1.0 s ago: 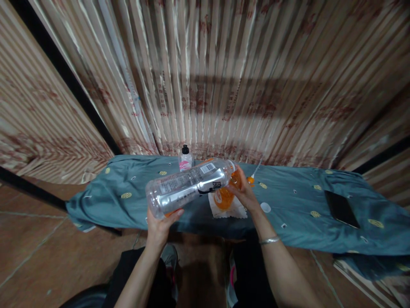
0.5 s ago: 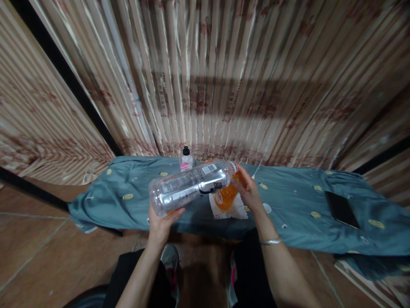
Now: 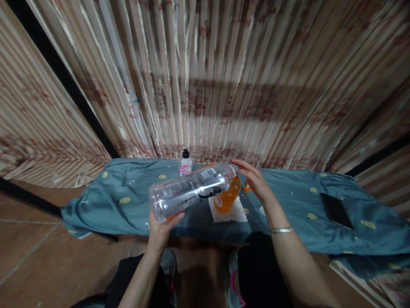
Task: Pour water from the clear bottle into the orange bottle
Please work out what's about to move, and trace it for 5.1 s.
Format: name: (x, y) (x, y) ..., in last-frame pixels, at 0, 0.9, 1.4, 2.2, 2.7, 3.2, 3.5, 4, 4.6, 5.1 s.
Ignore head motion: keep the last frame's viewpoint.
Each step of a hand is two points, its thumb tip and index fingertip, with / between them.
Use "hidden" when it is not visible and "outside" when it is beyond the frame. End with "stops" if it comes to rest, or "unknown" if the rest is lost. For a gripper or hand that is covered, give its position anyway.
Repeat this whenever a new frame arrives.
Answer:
right hand: (238, 170)/(232, 161) (234, 180)/(232, 169) (233, 180)/(232, 169) (241, 172)/(240, 172) (241, 174)/(240, 175) (236, 194)/(232, 171) (230, 197)/(229, 169) (227, 195)/(228, 170) stops

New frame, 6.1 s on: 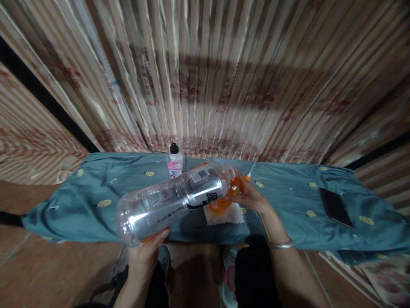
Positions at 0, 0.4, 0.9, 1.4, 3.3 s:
left hand: (168, 224)/(155, 212) (164, 226)/(155, 224) stops

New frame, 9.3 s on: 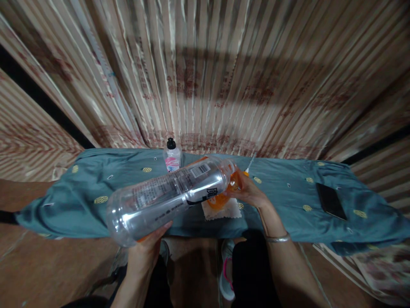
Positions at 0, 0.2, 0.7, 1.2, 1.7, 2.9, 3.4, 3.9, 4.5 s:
left hand: (171, 217)/(149, 198) (171, 217)/(148, 199) (171, 217)/(151, 202) (171, 216)/(152, 200) (170, 216)/(151, 197) (171, 216)/(155, 208) stops

